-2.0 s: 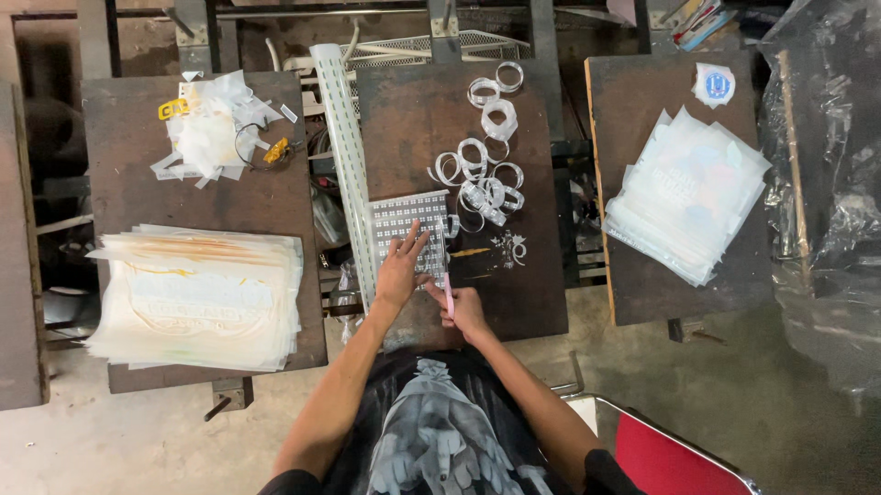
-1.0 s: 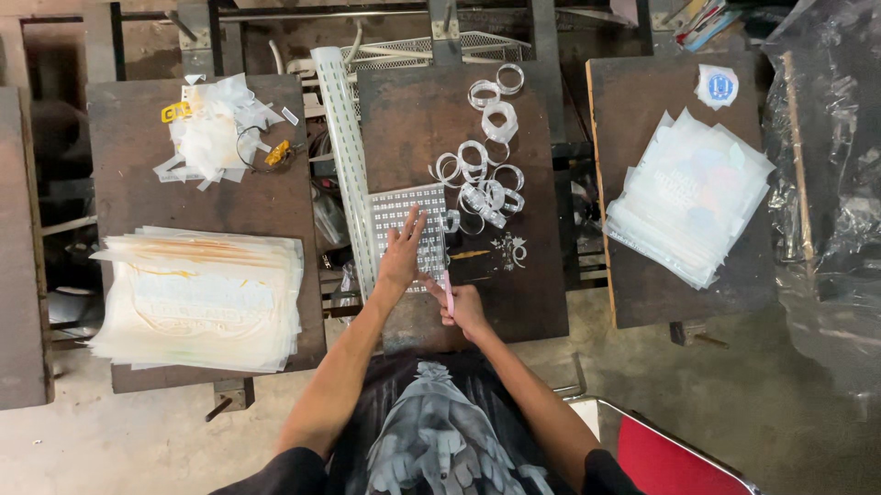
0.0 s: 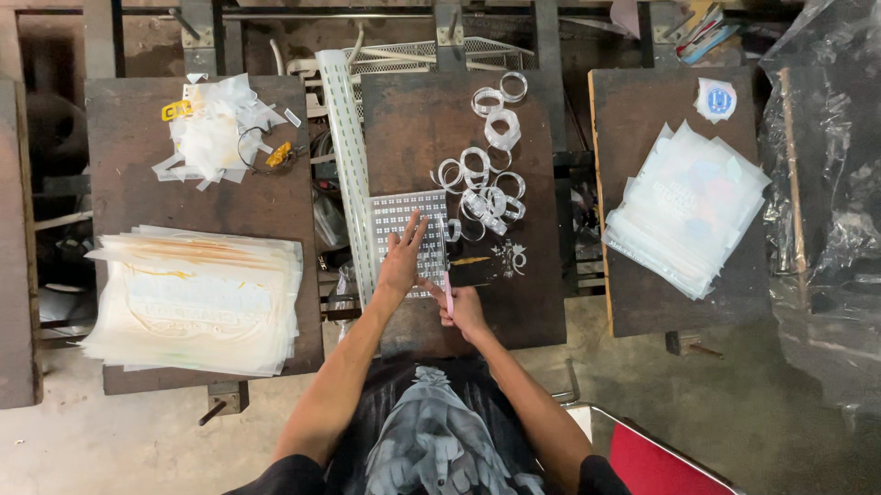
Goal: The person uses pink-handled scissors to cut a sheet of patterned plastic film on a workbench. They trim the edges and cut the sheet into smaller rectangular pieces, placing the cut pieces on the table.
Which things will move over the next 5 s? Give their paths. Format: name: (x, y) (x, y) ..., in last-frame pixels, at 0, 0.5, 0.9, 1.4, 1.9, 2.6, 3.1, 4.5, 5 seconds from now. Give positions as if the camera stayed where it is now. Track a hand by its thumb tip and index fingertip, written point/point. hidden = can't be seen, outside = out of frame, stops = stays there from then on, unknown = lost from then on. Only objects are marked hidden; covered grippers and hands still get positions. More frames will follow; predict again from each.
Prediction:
pink-handled scissors: (447, 282) (446, 275) (445, 263) (446, 262) (444, 255) (443, 250) (442, 247) (480, 241) (476, 271)
left hand: (421, 287)/(424, 216) (423, 286)/(423, 218) (423, 283)/(423, 216) (423, 288)/(424, 217) (428, 289)/(424, 217) (428, 287)/(424, 218) (428, 290)/(424, 218) (430, 295)/(423, 228) (433, 288)/(423, 241)
right hand: (425, 286)/(441, 305) (426, 280)/(442, 298) (428, 281)/(440, 292) (429, 281)/(439, 291) (423, 266)/(439, 286) (422, 261)/(438, 280) (420, 254)/(437, 275) (461, 251)/(476, 268) (455, 302)/(483, 308)

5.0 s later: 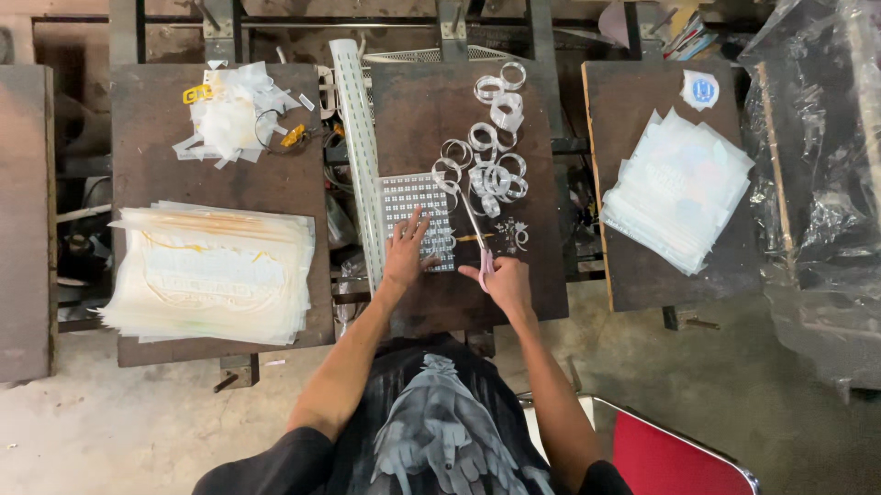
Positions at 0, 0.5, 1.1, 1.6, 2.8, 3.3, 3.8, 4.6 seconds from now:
pink-handled scissors: (480, 241) (487, 257) (502, 213) (519, 193) (519, 113) (527, 137) (508, 232) (474, 288)
bunch of curled film strips: (494, 153) (494, 153) (499, 157) (493, 126) (503, 117) (502, 121) (493, 125) (493, 125)
coiled film ring: (446, 173) (448, 172) (442, 149) (456, 158) stops
left hand: (438, 263)/(428, 217) (436, 212)/(460, 187) (478, 164)/(485, 157) (499, 146)/(502, 137) (487, 143)/(507, 109) (483, 159)/(512, 85) (436, 237)/(433, 206) (425, 257)/(426, 240)
right hand: (461, 270)/(487, 277) (467, 279)/(491, 289) (482, 228)/(495, 238) (501, 211)/(512, 221) (505, 136)/(520, 134) (511, 158)/(529, 161) (493, 259)/(509, 263) (457, 315)/(472, 320)

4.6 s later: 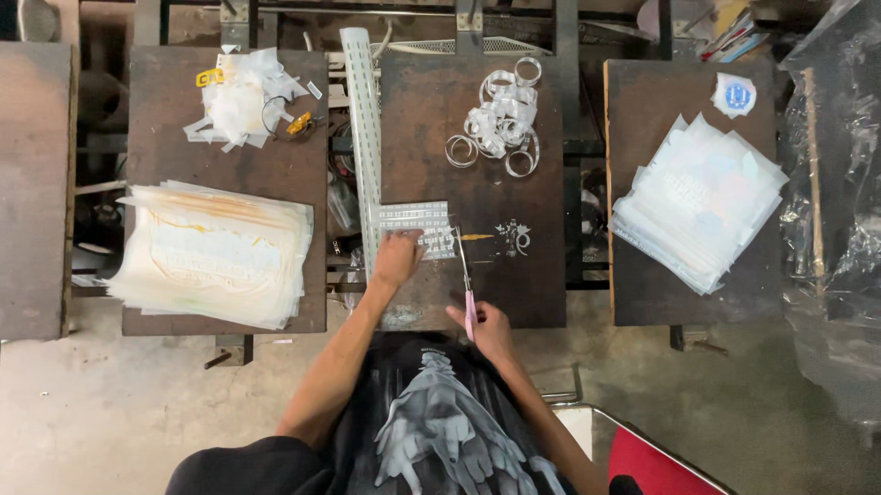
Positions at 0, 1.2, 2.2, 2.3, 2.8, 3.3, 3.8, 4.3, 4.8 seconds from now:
pink-handled scissors: (467, 286) (469, 291) (479, 307) (474, 309) (463, 321) (458, 306) stops
left hand: (422, 250)/(424, 233) (442, 266)/(413, 234) (452, 247)/(449, 211) (454, 247)/(449, 211) (452, 246)/(448, 210) (448, 247)/(447, 213) (456, 246)/(453, 212) (453, 233)/(453, 210) (448, 234)/(452, 210)
right hand: (447, 313)/(463, 319) (452, 310)/(463, 325) (464, 319)/(478, 344) (461, 328)/(479, 348) (447, 340)/(465, 363) (439, 320)/(453, 350) (437, 319)/(453, 342) stops

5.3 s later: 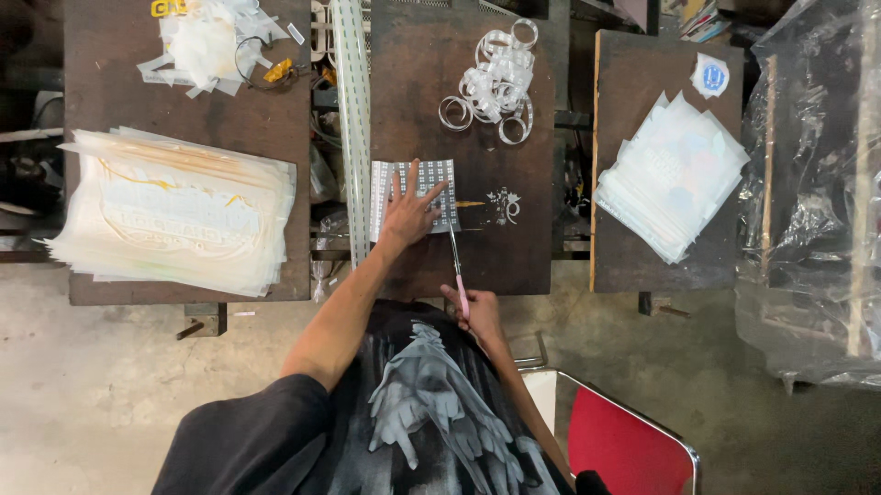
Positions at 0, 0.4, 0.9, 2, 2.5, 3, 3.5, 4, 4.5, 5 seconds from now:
pink-handled scissors: (457, 272) (457, 272) (456, 265) (454, 260) (455, 259) (456, 263) (459, 263) (458, 262) (460, 257) (459, 253)
left hand: (442, 213)/(447, 182) (443, 221)/(449, 186) (444, 226)/(449, 186) (445, 228)/(451, 184) (444, 229)/(449, 181) (442, 235)/(448, 224) (441, 241)/(449, 233) stops
right hand: (439, 290)/(454, 308) (439, 288)/(453, 309) (437, 283)/(455, 304) (434, 277)/(451, 297) (435, 275)/(451, 293) (437, 279)/(452, 301) (441, 278)/(453, 298) (438, 279)/(454, 300) (439, 271)/(454, 293) (439, 265)/(453, 287)

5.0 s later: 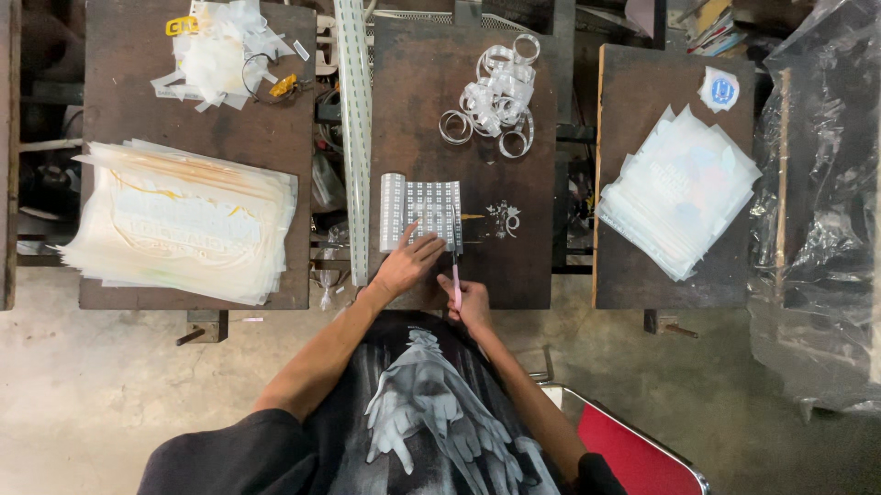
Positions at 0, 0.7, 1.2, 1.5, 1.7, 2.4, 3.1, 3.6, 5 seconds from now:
pink-handled scissors: (456, 265) (454, 262) (454, 259) (455, 255) (454, 255) (458, 237) (464, 272) (448, 274) (446, 276)
patterned plastic film sheet: (420, 214) (423, 220) (425, 222) (427, 220) (427, 220) (421, 213) (409, 195) stops
left hand: (437, 257)/(446, 248) (429, 261)/(444, 252) (433, 264)/(448, 253) (435, 261)/(447, 253) (436, 261)/(449, 251) (436, 258)/(446, 249) (435, 234)/(435, 229) stops
right hand: (436, 277)/(449, 300) (436, 274)/(447, 294) (435, 270)/(447, 290) (436, 266)/(446, 283) (438, 268)/(445, 281) (442, 253)/(449, 268) (444, 290)/(463, 315) (428, 287)/(447, 315) (427, 293)/(444, 316)

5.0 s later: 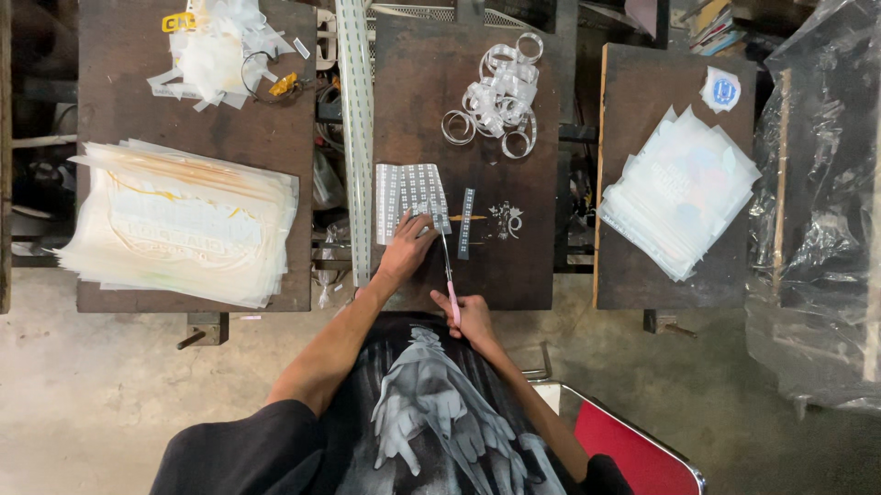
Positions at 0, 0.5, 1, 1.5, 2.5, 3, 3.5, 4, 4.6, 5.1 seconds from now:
pink-handled scissors: (449, 278) (448, 274) (447, 270) (448, 268) (446, 261) (446, 258) (446, 258) (447, 254) (447, 248) (452, 238)
patterned plastic film sheet: (412, 201) (412, 202) (412, 210) (411, 211) (411, 218) (409, 217) (409, 214) (411, 215) (410, 219) (419, 214)
left hand: (438, 235)/(439, 233) (436, 235)/(437, 235) (438, 239)/(440, 238) (437, 243)/(439, 243) (439, 251)/(440, 251) stops
right hand: (429, 295)/(447, 318) (426, 289)/(444, 312) (426, 285)/(443, 307) (427, 282)/(443, 304) (427, 276)/(440, 296) (428, 272)/(441, 291) (426, 273)/(438, 290) (428, 270)/(439, 286) (428, 266)/(437, 280) (435, 255)/(442, 271)

